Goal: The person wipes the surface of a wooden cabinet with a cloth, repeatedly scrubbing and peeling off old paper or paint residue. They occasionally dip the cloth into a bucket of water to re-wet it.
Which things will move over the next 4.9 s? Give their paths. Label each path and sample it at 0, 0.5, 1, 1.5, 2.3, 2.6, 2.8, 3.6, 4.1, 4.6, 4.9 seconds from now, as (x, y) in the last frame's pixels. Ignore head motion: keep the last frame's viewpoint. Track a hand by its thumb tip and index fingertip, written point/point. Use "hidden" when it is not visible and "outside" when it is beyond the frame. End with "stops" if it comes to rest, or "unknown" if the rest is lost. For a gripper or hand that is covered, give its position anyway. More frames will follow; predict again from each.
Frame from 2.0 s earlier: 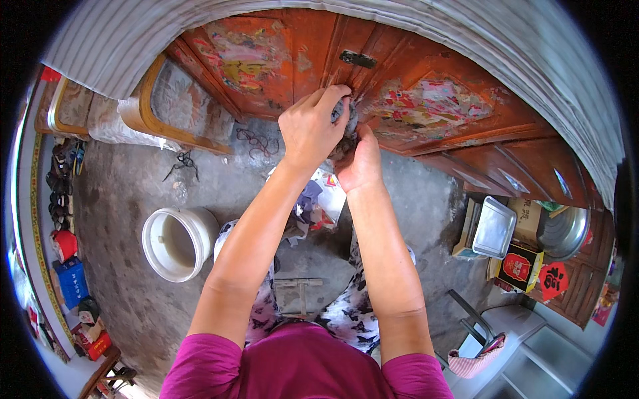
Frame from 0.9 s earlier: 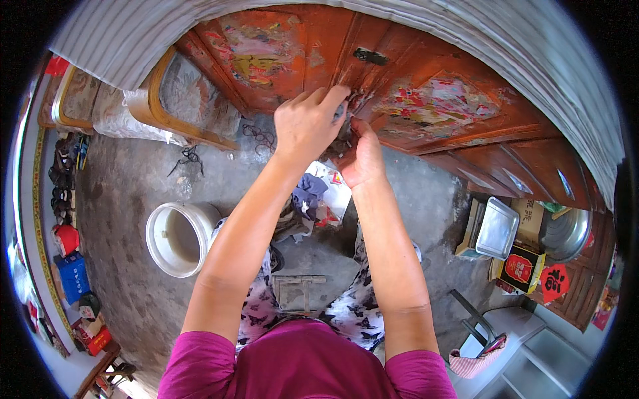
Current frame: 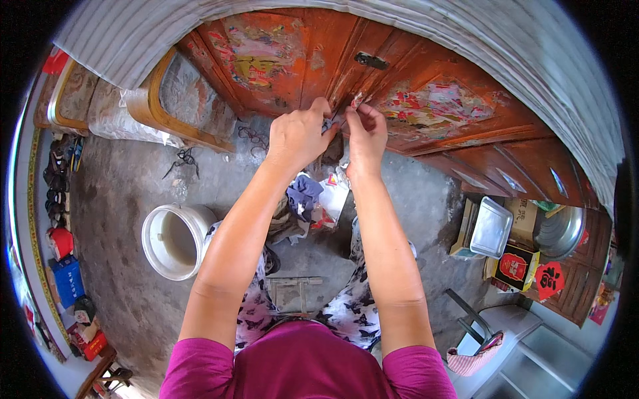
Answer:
grey cleaning cloth: (330, 145) (318, 159) (323, 157) (325, 158) (320, 163) (317, 161) (321, 161) (322, 153) (509, 138) (413, 159) (428, 142)
left hand: (332, 128)/(324, 114) (329, 132)/(328, 100) (329, 135)/(330, 98) (331, 135)/(331, 96) (328, 133)/(326, 95) (325, 133)/(322, 95) (327, 133)/(324, 95) (328, 118)/(316, 91) (331, 95)/(317, 84) (337, 119)/(317, 92) (418, 271)/(431, 256)
right hand: (351, 110)/(357, 108) (353, 106)/(360, 110) (356, 111)/(364, 106) (357, 106)/(355, 106) (353, 103)/(358, 105) (352, 103)/(360, 106) (348, 105)/(361, 107) (342, 109)/(332, 115) (490, 134)/(515, 136) (408, 168)/(420, 159) (421, 156)/(422, 148)

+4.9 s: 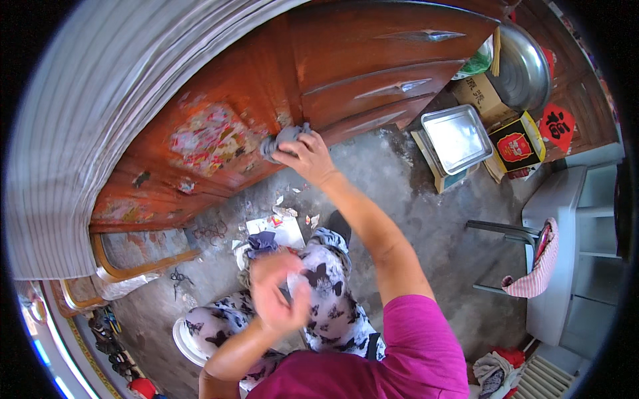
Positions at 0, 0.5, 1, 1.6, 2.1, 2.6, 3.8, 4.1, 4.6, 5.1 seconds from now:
grey cleaning cloth: (284, 142) (441, 103) (360, 129) (355, 129) (408, 114) (397, 119) (397, 106) (320, 142) (414, 84) (393, 84)
left hand: (301, 280)/(289, 264) (350, 280)/(355, 277) (348, 284)/(352, 282) (354, 284)/(357, 282) (350, 287)/(353, 285) (357, 287)/(360, 285) (360, 287)/(363, 286) (360, 286)/(364, 287) (357, 286)/(361, 286) (356, 281)/(358, 280)
right hand: (292, 156)/(279, 153) (427, 105)/(435, 97) (357, 134)/(372, 125) (350, 129)/(369, 126) (406, 111)/(421, 115) (400, 125)/(409, 122) (392, 107)/(402, 106) (319, 148)/(330, 135) (415, 78)/(430, 81) (390, 89)/(409, 85)

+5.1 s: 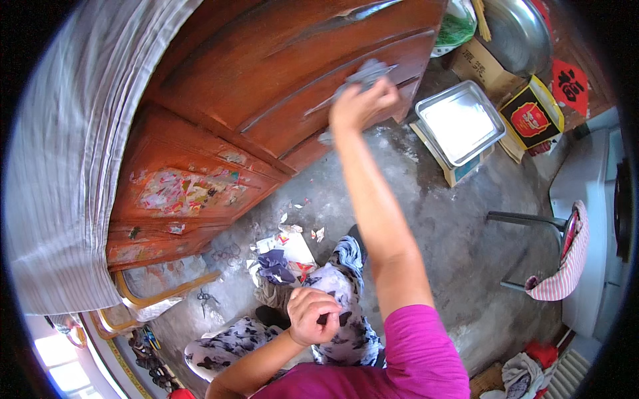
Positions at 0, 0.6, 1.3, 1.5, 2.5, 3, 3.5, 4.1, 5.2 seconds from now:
grey cleaning cloth: (363, 80) (293, 123) (433, 55) (429, 62) (362, 90) (280, 62) outside (234, 190) (253, 223)
left hand: (336, 307)/(336, 307) (334, 305)/(335, 304) (338, 307)/(338, 307) (335, 307)/(334, 307) (333, 300)/(330, 298) (332, 298)/(330, 296) (337, 296)/(336, 295) (230, 332)/(212, 313) outside
right hand: (362, 87)/(383, 77) (283, 132)/(302, 114) (444, 39)/(456, 46) (442, 35)/(455, 39) (371, 76)/(376, 69) (254, 76)/(248, 69) outside (233, 177)/(230, 156) (243, 214)/(241, 203)

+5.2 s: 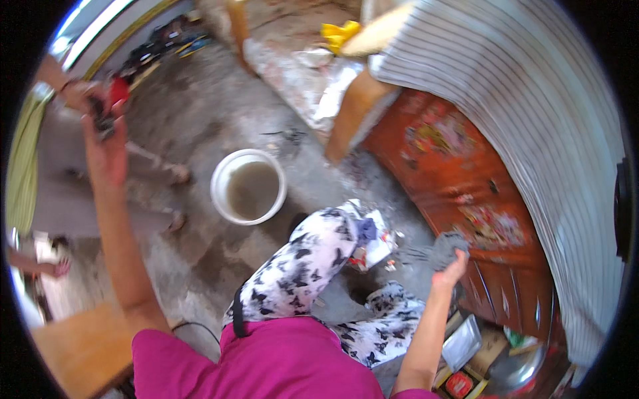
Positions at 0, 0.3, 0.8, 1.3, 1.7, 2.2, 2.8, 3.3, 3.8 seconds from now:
grey cleaning cloth: (445, 250) (443, 263) (441, 266) (434, 249) (430, 246) (437, 246) (435, 248) (441, 250) (439, 255)
steel wool scrubber: (102, 120) (178, 154) (221, 166) (257, 177) (266, 206) (261, 202) (453, 153) (471, 165) (483, 169)
left hand: (83, 125)/(103, 105) (163, 141)/(175, 139) (250, 202)/(251, 183) (249, 195)/(255, 181) (245, 212)/(258, 199) (240, 208)/(249, 195) (440, 162)/(439, 135) (439, 162)/(457, 147) (448, 165)/(467, 159)
right hand: (458, 249)/(458, 240) (457, 261)/(457, 255) (456, 266)/(453, 261) (449, 250)/(447, 244) (446, 246)/(445, 240) (450, 248)/(450, 241) (448, 249)/(451, 242) (454, 252)/(458, 245) (454, 257)/(457, 249)

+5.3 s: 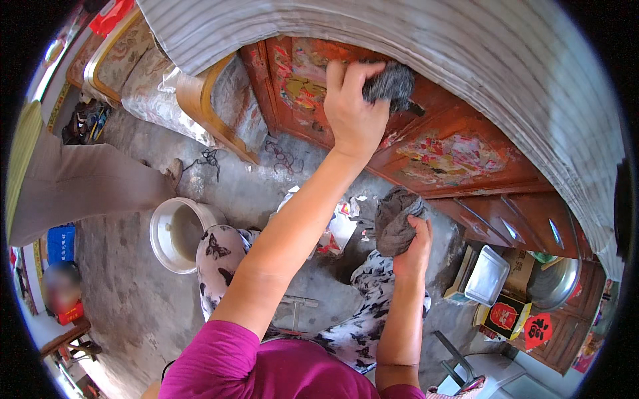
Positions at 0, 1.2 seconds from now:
steel wool scrubber: (389, 85) (359, 74)
left hand: (371, 98)/(373, 76) (342, 85)/(348, 67)

